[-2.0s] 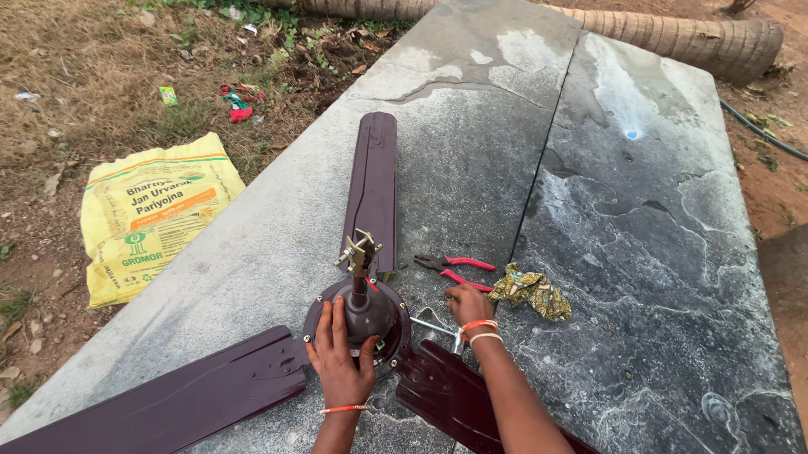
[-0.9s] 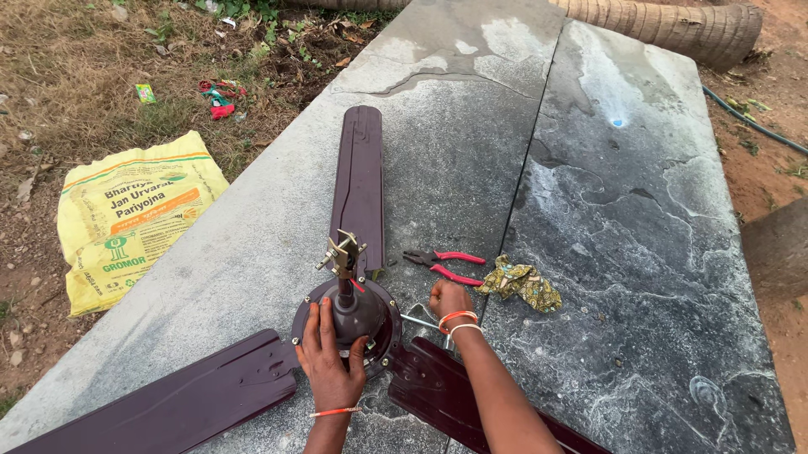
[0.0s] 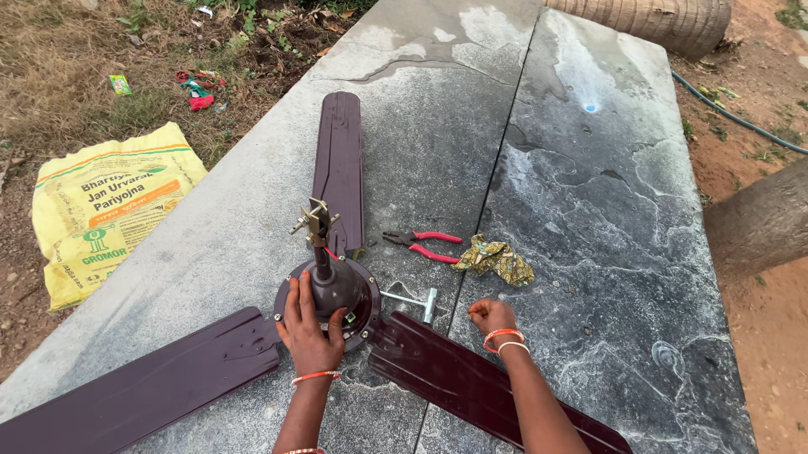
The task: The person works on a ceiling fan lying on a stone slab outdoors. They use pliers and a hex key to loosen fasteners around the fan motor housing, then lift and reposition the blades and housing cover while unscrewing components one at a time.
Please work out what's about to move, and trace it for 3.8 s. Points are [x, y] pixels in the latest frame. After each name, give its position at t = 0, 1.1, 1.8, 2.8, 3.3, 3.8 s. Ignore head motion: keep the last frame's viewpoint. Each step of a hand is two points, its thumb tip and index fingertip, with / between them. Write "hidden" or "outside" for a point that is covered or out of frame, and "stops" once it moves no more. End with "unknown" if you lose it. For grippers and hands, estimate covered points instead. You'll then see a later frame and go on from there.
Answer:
silver T-handle wrench: [418, 303] [418, 303] [419, 303] [456, 285] [415, 307] [396, 316]
left hand: [343, 309]/[304, 275] [342, 311]/[302, 275] [345, 310]/[304, 276] [348, 318]/[300, 282] [358, 345]/[302, 308] [363, 347]/[307, 307]
right hand: [465, 310]/[464, 305] [479, 312]/[473, 301] [415, 303]/[442, 294] [459, 276]/[470, 260] [417, 303]/[421, 280] [402, 313]/[401, 290]

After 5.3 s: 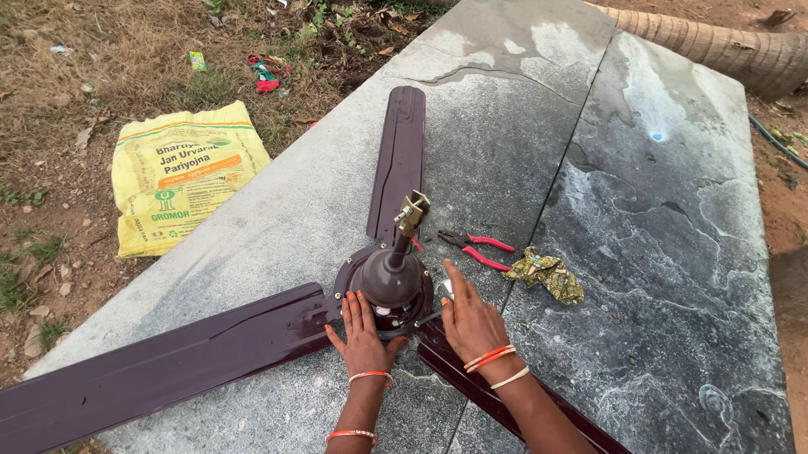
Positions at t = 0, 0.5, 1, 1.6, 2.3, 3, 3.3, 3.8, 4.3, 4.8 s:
silver T-handle wrench: [444, 300] [435, 305] [428, 304] [426, 299] [435, 297] [443, 308] [443, 312] [435, 316] [428, 318] [429, 298]
left hand: [408, 342]/[356, 292] [408, 343]/[358, 292] [410, 343]/[357, 293] [409, 344]/[356, 294] [407, 344]/[356, 294] [403, 346]/[354, 298] [406, 350]/[390, 350] [437, 333]/[439, 346] [431, 338]/[437, 343] [433, 339]/[436, 347]
right hand: [444, 299]/[450, 258] [429, 308]/[421, 284] [427, 337]/[419, 282] [419, 310]/[438, 273] [448, 314]/[425, 269] [469, 318]/[442, 305] [458, 323]/[441, 324] [436, 329]/[437, 335] [426, 335]/[432, 341] [421, 310]/[415, 259]

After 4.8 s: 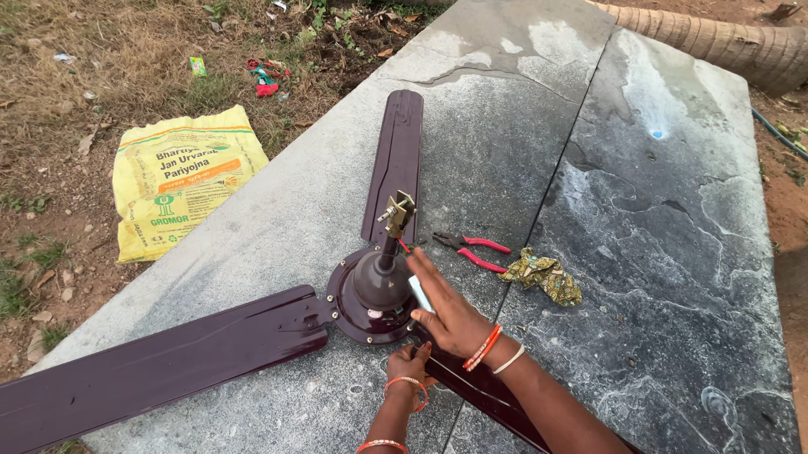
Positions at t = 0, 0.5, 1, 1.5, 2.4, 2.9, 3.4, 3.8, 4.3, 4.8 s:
silver T-handle wrench: [422, 300] [434, 302] [431, 310] [424, 302] [426, 309] [427, 297] [425, 304] [431, 311] [431, 306] [427, 316]
left hand: [430, 340]/[433, 349] [430, 342]/[424, 336] stops
right hand: [414, 312]/[408, 261] [447, 315]/[434, 270] [439, 314]/[422, 322] [424, 320]/[412, 306] [437, 309]/[420, 305] [442, 320]/[416, 303] [436, 321]/[418, 301] [444, 313]/[420, 311] [435, 321]/[418, 305] [448, 315]/[420, 309]

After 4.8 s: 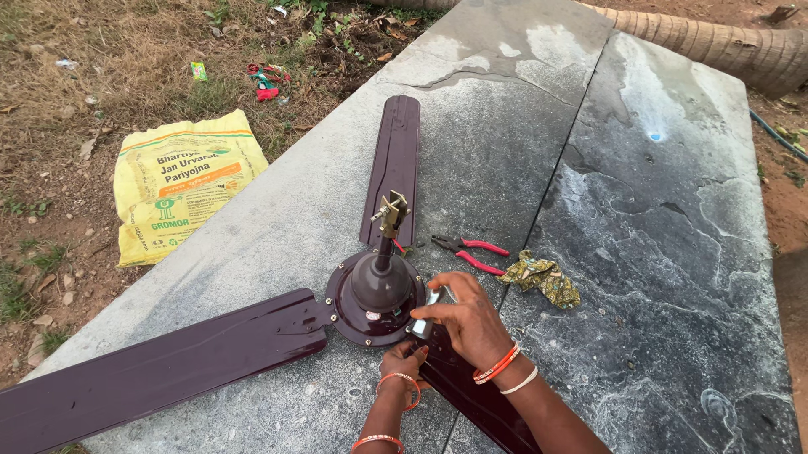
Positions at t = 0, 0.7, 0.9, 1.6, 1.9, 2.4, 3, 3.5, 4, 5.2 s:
silver T-handle wrench: [424, 318] [423, 312] [421, 320] [421, 305] [422, 316] [423, 303] [422, 313] [424, 301] [415, 311] [416, 305]
right hand: [445, 317]/[417, 311] [437, 319]/[421, 290] [443, 314]/[415, 305] [433, 318]/[416, 284] [445, 309]/[417, 303] [431, 316]/[413, 297] [446, 316]/[416, 305] [424, 321]/[415, 298] [446, 311]/[415, 296] [446, 314]/[415, 291]

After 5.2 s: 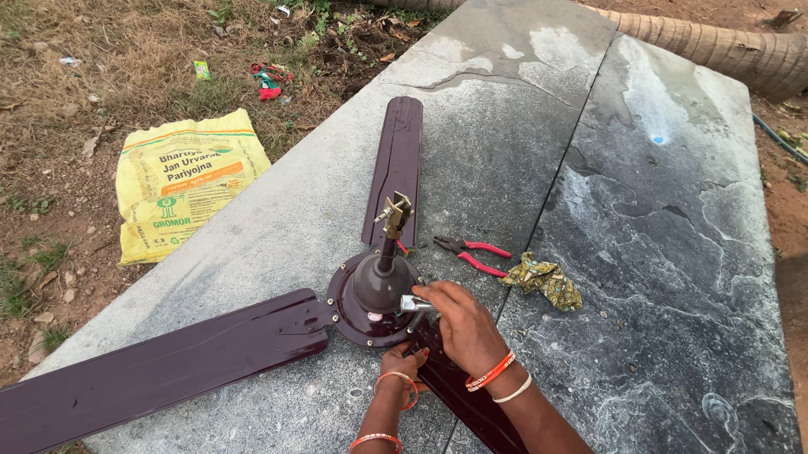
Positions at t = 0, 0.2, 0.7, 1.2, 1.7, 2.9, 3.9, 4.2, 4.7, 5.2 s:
dark maroon fan blade: [481, 407] [481, 407] [480, 408] [479, 409] [475, 406] [442, 365] [456, 384] [464, 394] [469, 399] [470, 400]
right hand: [448, 316]/[417, 292] [441, 316]/[414, 303] [423, 325]/[414, 308] [436, 316]/[411, 289] [436, 315]/[413, 307] [436, 316]/[418, 307] [446, 312]/[421, 297] [438, 316]/[416, 306] [430, 321]/[424, 297] [441, 315]/[420, 309]

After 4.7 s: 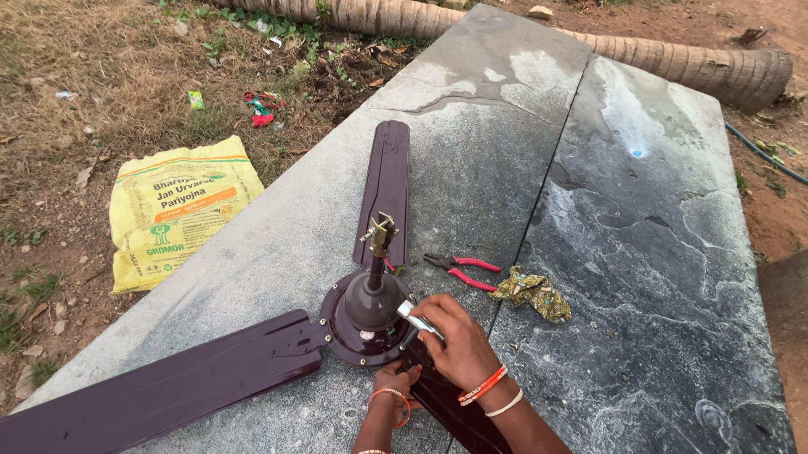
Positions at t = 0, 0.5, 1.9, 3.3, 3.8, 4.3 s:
silver T-handle wrench: [418, 323] [415, 333] [422, 328] [455, 318] stops
dark maroon fan blade: [466, 416] [467, 417] [465, 415] [473, 416] [474, 420] [483, 421]
right hand: [421, 336]/[414, 313] [433, 331]/[411, 325] [429, 338]/[423, 309] [455, 316]/[470, 311] [415, 334]/[419, 329] [399, 355]/[406, 343]

